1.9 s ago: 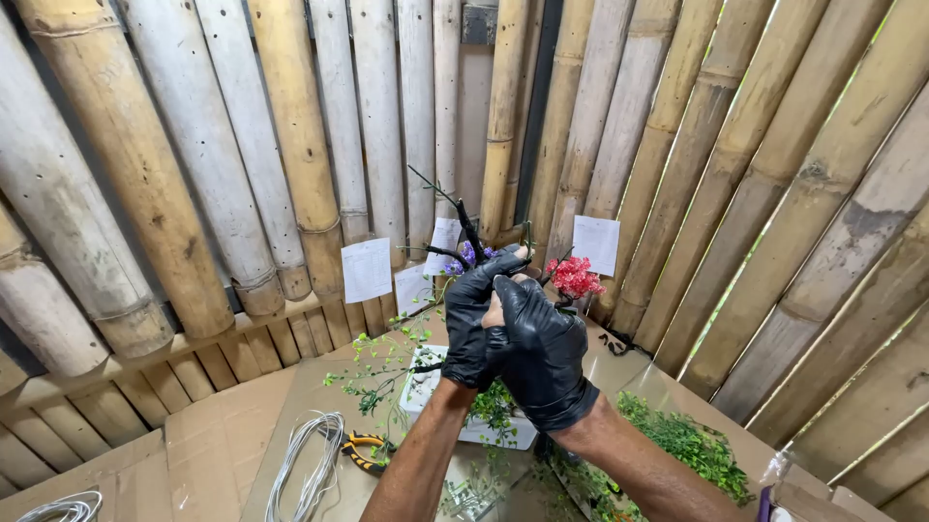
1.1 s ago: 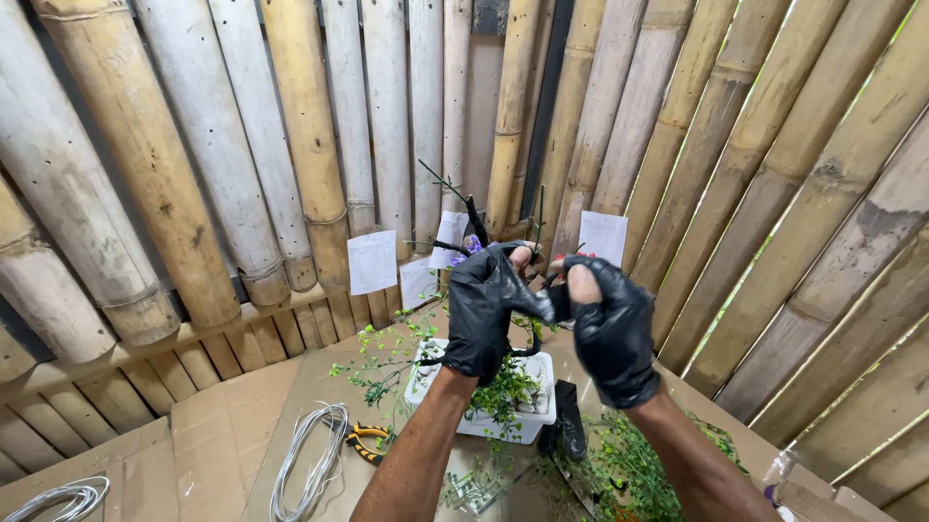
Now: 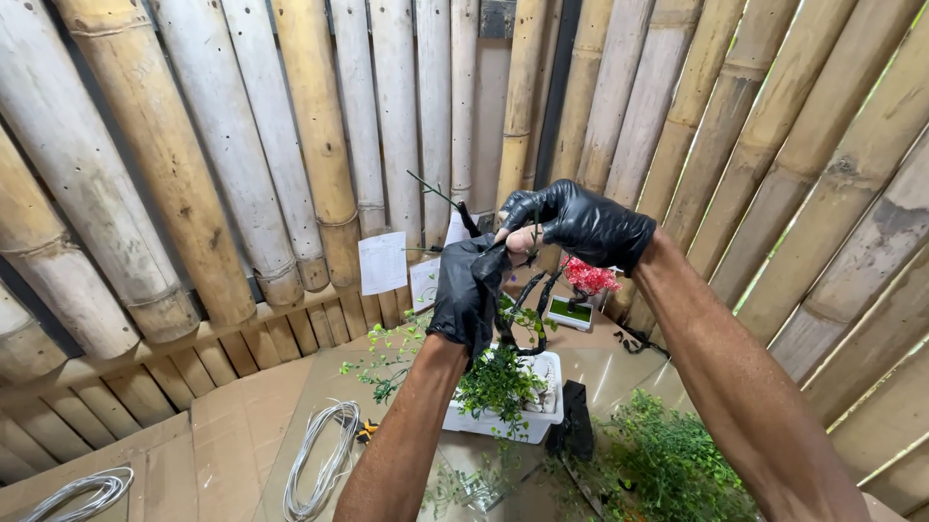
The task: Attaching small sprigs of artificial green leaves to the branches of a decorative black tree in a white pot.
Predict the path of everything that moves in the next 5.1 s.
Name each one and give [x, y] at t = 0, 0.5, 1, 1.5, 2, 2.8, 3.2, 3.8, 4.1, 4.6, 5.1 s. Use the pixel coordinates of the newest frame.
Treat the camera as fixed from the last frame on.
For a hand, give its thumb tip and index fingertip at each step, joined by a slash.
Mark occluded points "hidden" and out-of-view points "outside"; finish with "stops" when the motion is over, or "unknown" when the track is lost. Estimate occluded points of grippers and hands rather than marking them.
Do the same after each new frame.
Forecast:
black plastic wrapping strip: [489, 262] [490, 203] [543, 213] [551, 274] [538, 246] hidden hidden [488, 262] [486, 254] [470, 225] [510, 226]
bare green plastic stem: [536, 232] [525, 223] [531, 222] [529, 221] [529, 220] [533, 232] [539, 235] [537, 229] [540, 215] [540, 226] [533, 207]
left hand: [524, 246]/[520, 240] [525, 247]/[517, 236] [533, 264]/[522, 251] [533, 261]/[521, 248] [528, 260]/[521, 248] [529, 277]/[530, 248] [527, 280]/[531, 253] [534, 240]/[522, 262] [518, 250]/[511, 272] [537, 254]/[547, 255] [530, 242]/[518, 273]
right hand: [508, 244]/[499, 231] [526, 225]/[533, 221] [548, 222]/[552, 211] [540, 250]/[535, 245] [555, 244]/[553, 240] [504, 282]/[520, 260] [494, 294]/[507, 275] [550, 219]/[540, 203] [535, 223]/[523, 221] [522, 247]/[505, 232] [529, 241]/[530, 234]

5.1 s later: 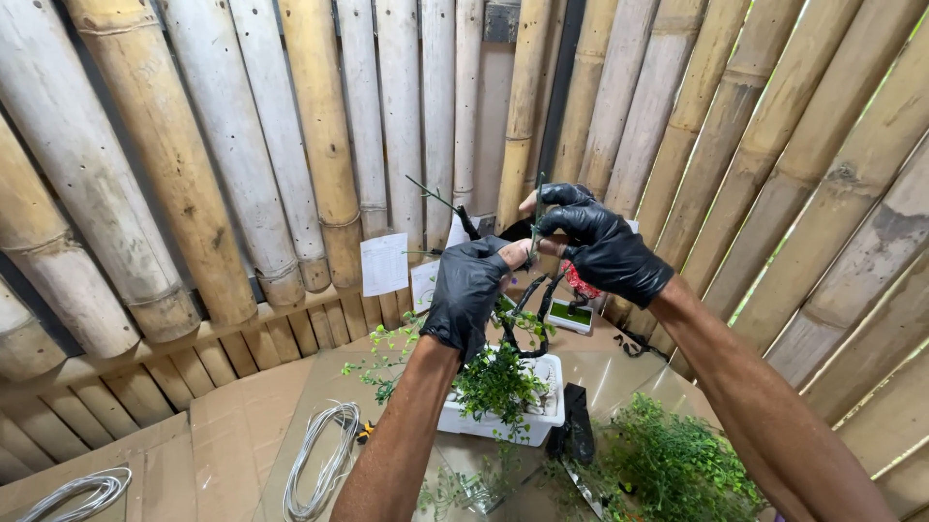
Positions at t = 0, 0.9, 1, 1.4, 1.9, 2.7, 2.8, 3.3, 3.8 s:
black plastic wrapping strip: [514, 229] [540, 252] [539, 253] [542, 260] [543, 267] [536, 282] [536, 277] [526, 281] [484, 294]
bare green plastic stem: [537, 210] [540, 205] [538, 203] [544, 203] [553, 219] [560, 216] [561, 216] [554, 234] [533, 217]
left hand: [534, 245]/[522, 276] [534, 264]/[526, 247] [532, 261]/[525, 245] [535, 261]/[523, 245] [547, 262]/[530, 248] [540, 258]/[540, 248] [543, 265]/[541, 251] [523, 266]/[541, 256] [523, 253]/[524, 256]
right hand: [532, 244]/[533, 237] [548, 254]/[548, 250] [548, 259]/[548, 253] [554, 270]/[552, 264] [555, 286]/[548, 270] [538, 285]/[536, 270] [534, 287]/[534, 272] [521, 314]/[516, 278] [582, 265]/[558, 256]

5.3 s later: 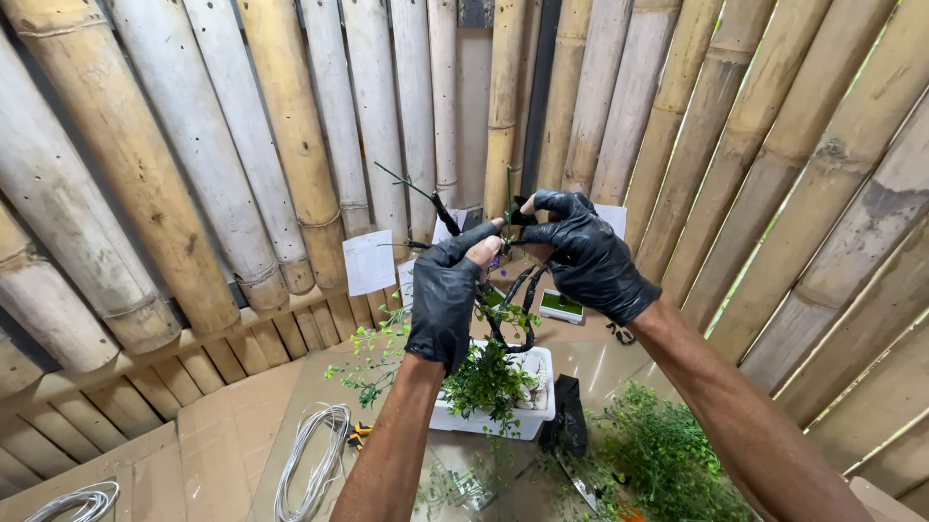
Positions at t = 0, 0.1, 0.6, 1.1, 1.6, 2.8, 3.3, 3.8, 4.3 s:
black plastic wrapping strip: [520, 216] [521, 224] [524, 244] [518, 263] [514, 267] [499, 274] [500, 285] [511, 246] [506, 227]
bare green plastic stem: [508, 203] [514, 200] [516, 203] [512, 200] [510, 201] [531, 212] [518, 207] [519, 201] [510, 201]
left hand: [503, 239]/[497, 223] [505, 260]/[497, 237] [513, 259]/[503, 246] [508, 254]/[493, 241] [514, 259]/[502, 249] [519, 278]/[517, 247] [505, 260]/[517, 246] [504, 240]/[511, 234] [496, 234]/[501, 211]
right hand: [520, 244]/[513, 236] [525, 247]/[516, 238] [521, 261]/[521, 257] [529, 284]/[526, 271] [517, 301]/[521, 283] [506, 324]/[509, 284] [504, 308]/[504, 287] [517, 246]/[514, 233] [506, 236]/[504, 229]

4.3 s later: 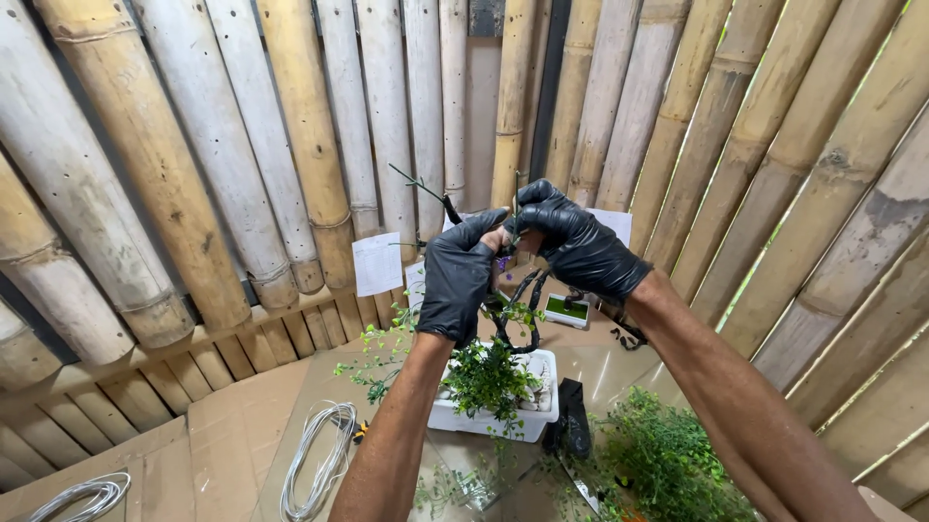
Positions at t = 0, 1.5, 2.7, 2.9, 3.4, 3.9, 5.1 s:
black plastic wrapping strip: [511, 228] [526, 250] [513, 255] [499, 257] [507, 258] [462, 220] [527, 248]
bare green plastic stem: [515, 203] [537, 210] [524, 201] [522, 201] [539, 215] [542, 208] [525, 201]
left hand: [502, 234]/[507, 213] [531, 252]/[525, 238] [514, 242]/[497, 225] [518, 267]/[516, 247] [518, 268]/[524, 252] [529, 243]/[525, 250] [514, 255]/[509, 242]
right hand: [511, 237]/[509, 230] [530, 257]/[541, 262] [513, 258]/[508, 256] [495, 270]/[494, 263] [505, 295]/[501, 269] [558, 242]/[547, 226] [540, 252]/[537, 243]

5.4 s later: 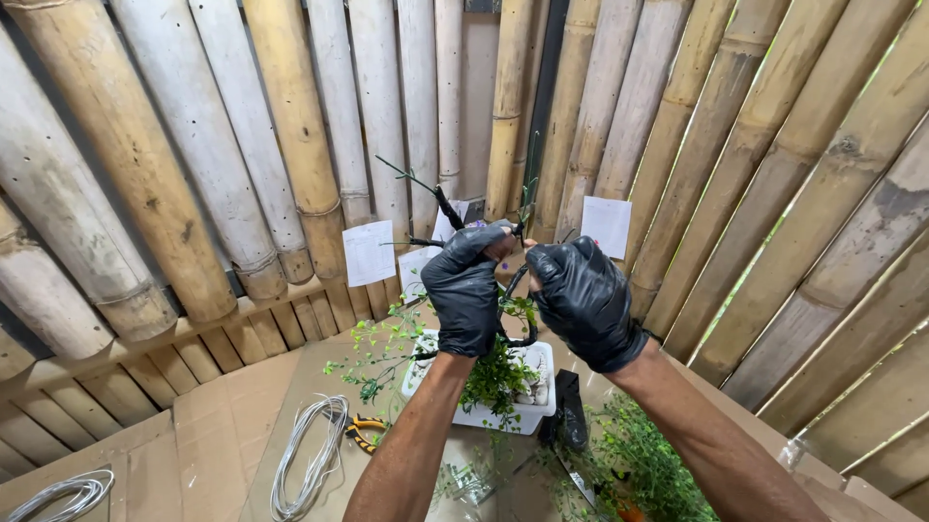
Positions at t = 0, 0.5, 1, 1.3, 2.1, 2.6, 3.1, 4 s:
black plastic wrapping strip: [523, 242] [522, 246] [516, 255] [489, 268] [517, 210] [532, 237] [534, 246] [520, 258]
bare green plastic stem: [530, 180] [556, 188] [559, 204] [544, 198] [550, 206] [543, 195] [539, 191] [539, 202]
left hand: [519, 239]/[505, 232] [520, 261]/[516, 245] [526, 269]/[523, 246] [520, 239]/[522, 244] [526, 245]/[498, 208] [522, 249]/[520, 234] [519, 251]/[522, 239] [525, 260]/[514, 247]
right hand: [526, 257]/[530, 248] [502, 266]/[514, 249] [504, 278]/[515, 262] [557, 250]/[554, 240] [521, 219]/[517, 208] [539, 232]/[536, 229] [541, 246]/[535, 251] [506, 282]/[509, 270]

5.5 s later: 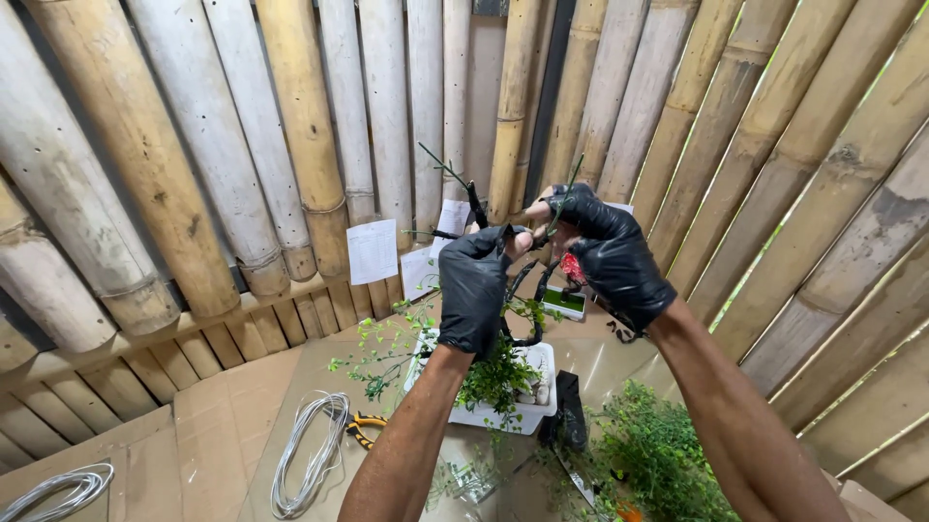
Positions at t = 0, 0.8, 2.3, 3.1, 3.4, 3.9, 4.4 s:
black plastic wrapping strip: [511, 236] [526, 211] [529, 263] [531, 251] [519, 235] [524, 236] [530, 234]
bare green plastic stem: [566, 193] [556, 219] [566, 188] [574, 203] [567, 194] [574, 199] [577, 206]
left hand: [534, 239]/[520, 238] [537, 236]/[505, 198] [543, 245]/[531, 238] [537, 255]/[532, 252] [526, 237]/[523, 236] [536, 231]/[535, 227] [534, 240]/[527, 241]
right hand: [542, 228]/[534, 213] [525, 229]/[517, 213] [530, 272]/[539, 264] [512, 262]/[524, 264] [565, 242]/[567, 247] [526, 240]/[512, 215] [544, 233]/[537, 221]

